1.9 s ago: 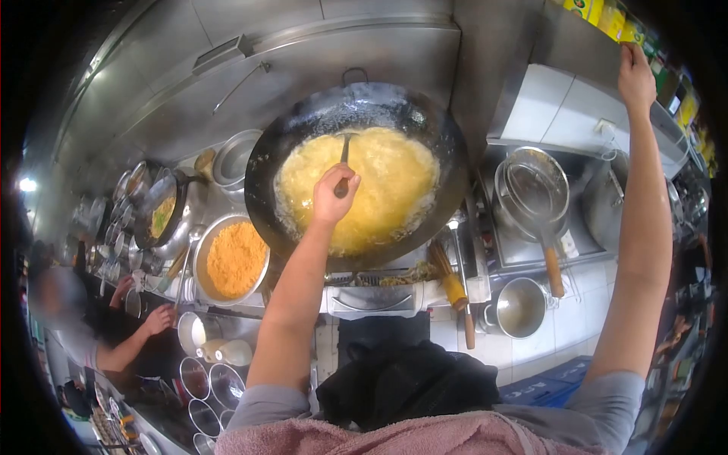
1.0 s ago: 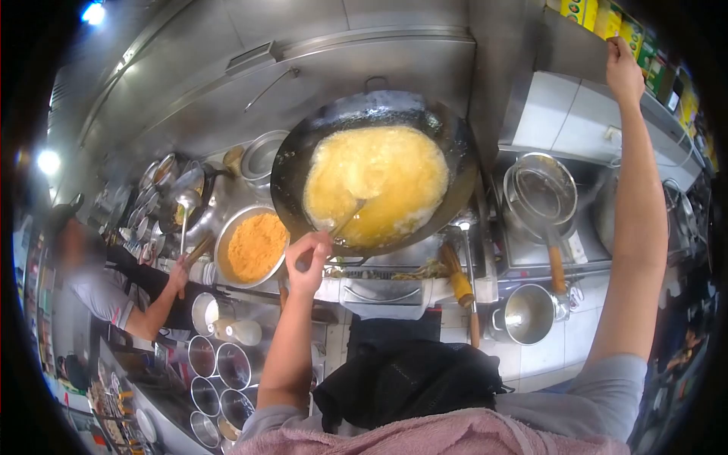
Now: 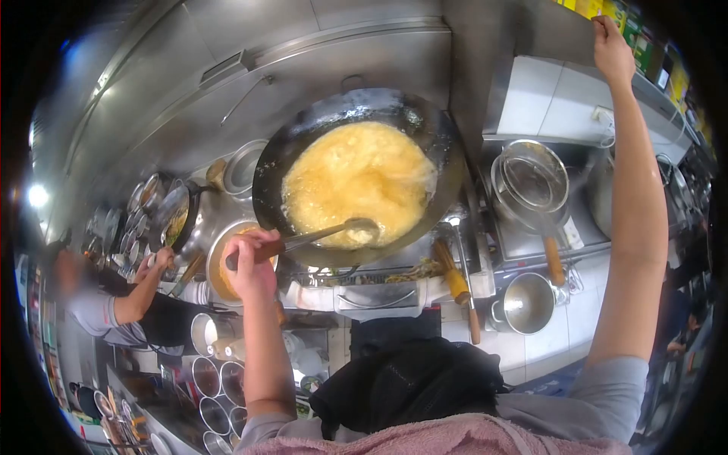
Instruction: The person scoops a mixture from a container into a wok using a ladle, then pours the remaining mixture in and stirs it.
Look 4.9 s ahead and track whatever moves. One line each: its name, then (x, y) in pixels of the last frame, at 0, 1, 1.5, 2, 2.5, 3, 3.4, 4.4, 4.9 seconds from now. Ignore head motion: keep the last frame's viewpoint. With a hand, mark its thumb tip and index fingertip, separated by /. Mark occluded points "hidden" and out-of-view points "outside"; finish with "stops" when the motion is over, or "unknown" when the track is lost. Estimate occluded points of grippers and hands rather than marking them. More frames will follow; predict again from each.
long metal spatula with wooden handle: (309, 237) (360, 155) (353, 171) (336, 215) (300, 248) (266, 254) (269, 238) (312, 194) (319, 170)
left hand: (242, 243)/(255, 249) (351, 176)/(352, 172) (335, 184)/(337, 182) (312, 231)/(316, 228) (267, 267)/(273, 261) (234, 238)/(240, 255) (223, 202)/(223, 230) (318, 214)/(316, 211) (324, 196)/(320, 191)

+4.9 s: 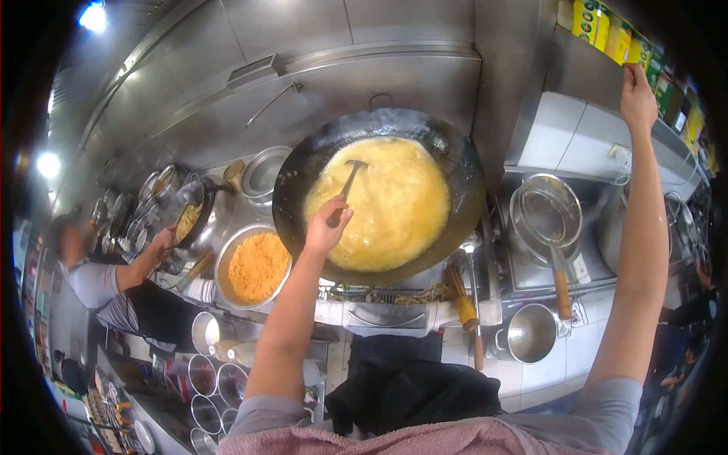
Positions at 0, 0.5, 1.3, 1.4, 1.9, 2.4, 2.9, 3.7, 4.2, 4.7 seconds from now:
long metal spatula with wooden handle: (347, 187) (337, 219) (317, 288) (317, 295) (315, 284) (354, 226) (355, 183) (362, 226) (341, 285) (320, 308)
left hand: (350, 213)/(345, 207) (338, 248)/(335, 244) (308, 328)/(308, 323) (302, 336)/(303, 332) (288, 302)/(290, 309) (362, 248)/(357, 254) (356, 198)/(356, 200) (359, 243)/(356, 245) (336, 300)/(336, 306) (279, 341)/(287, 345)

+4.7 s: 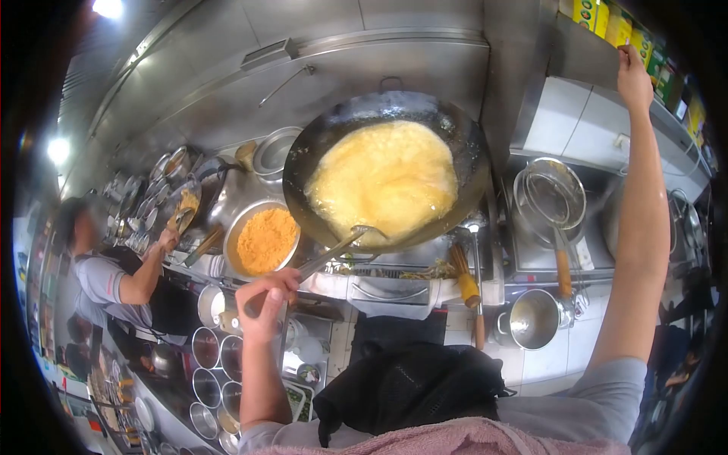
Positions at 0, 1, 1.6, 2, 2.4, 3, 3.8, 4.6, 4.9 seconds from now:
long metal spatula with wooden handle: (323, 259) (394, 180) (395, 140) (392, 155) (366, 190) (337, 236) (324, 221) (351, 150) (362, 160)
left hand: (281, 289)/(289, 297) (376, 188)/(380, 194) (388, 145)/(389, 146) (384, 159)/(385, 163) (352, 194)/(356, 199) (317, 255)/(321, 265) (331, 257)/(329, 258) (357, 177)/(354, 174) (364, 177)/(361, 175)

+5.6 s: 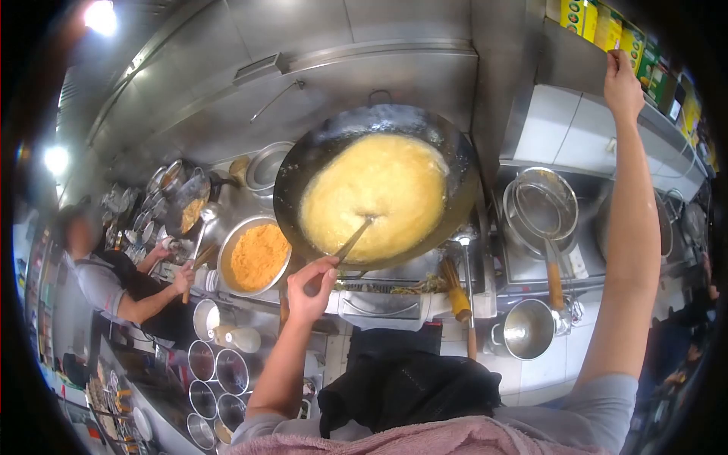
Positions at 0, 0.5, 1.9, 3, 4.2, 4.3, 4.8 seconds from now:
long metal spatula with wooden handle: (347, 246) (343, 279) (381, 170) (339, 225) (283, 279) (287, 267) (323, 203)
left hand: (333, 271)/(332, 271) (322, 301)/(324, 305) (369, 175)/(373, 177) (341, 242)/(339, 239) (286, 309)/(280, 303) (292, 295)/(287, 288) (326, 224)/(322, 219)

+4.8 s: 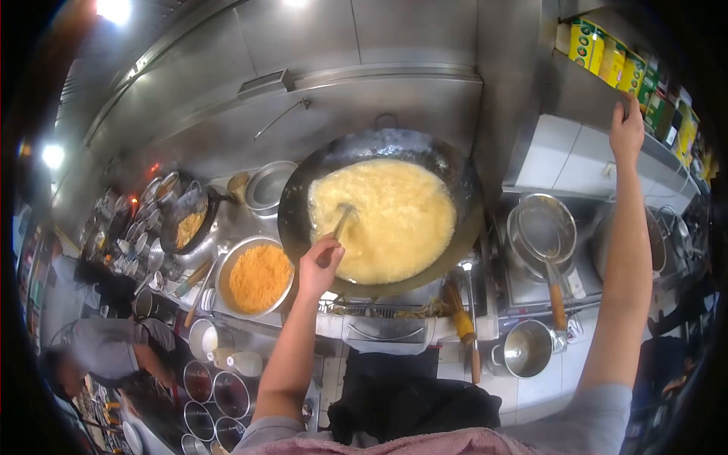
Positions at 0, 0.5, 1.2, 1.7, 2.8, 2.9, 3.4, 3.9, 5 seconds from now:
long metal spatula with wooden handle: (338, 230) (364, 190) (397, 211) (410, 254) (387, 344) (384, 340) (372, 279) (345, 242) (348, 278)
left hand: (341, 251)/(337, 245) (369, 210)/(366, 206) (397, 230)/(392, 226) (407, 284)/(402, 280) (367, 362)/(368, 360) (366, 352)/(365, 354) (368, 293)/(361, 304) (345, 248)/(338, 258) (324, 247)/(318, 275)

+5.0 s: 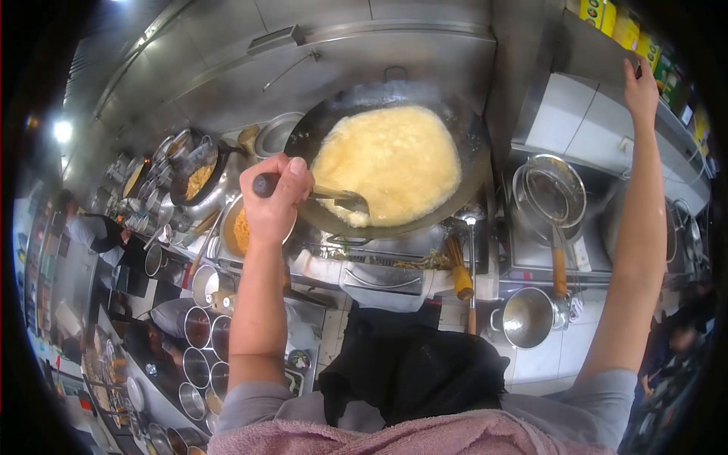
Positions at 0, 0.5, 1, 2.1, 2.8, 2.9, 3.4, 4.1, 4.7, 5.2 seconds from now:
long metal spatula with wooden handle: (321, 192) (315, 183) (324, 175) (317, 176) (300, 167) (306, 168) (347, 162) (376, 125) (392, 172) (372, 230)
left hand: (296, 159)/(292, 190) (301, 149)/(297, 178) (316, 147)/(309, 173) (309, 138)/(298, 168) (284, 132)/(275, 162) (292, 133)/(288, 161) (336, 173)/(336, 182) (379, 144)/(377, 141) (391, 188)/(390, 185) (375, 255)/(373, 251)

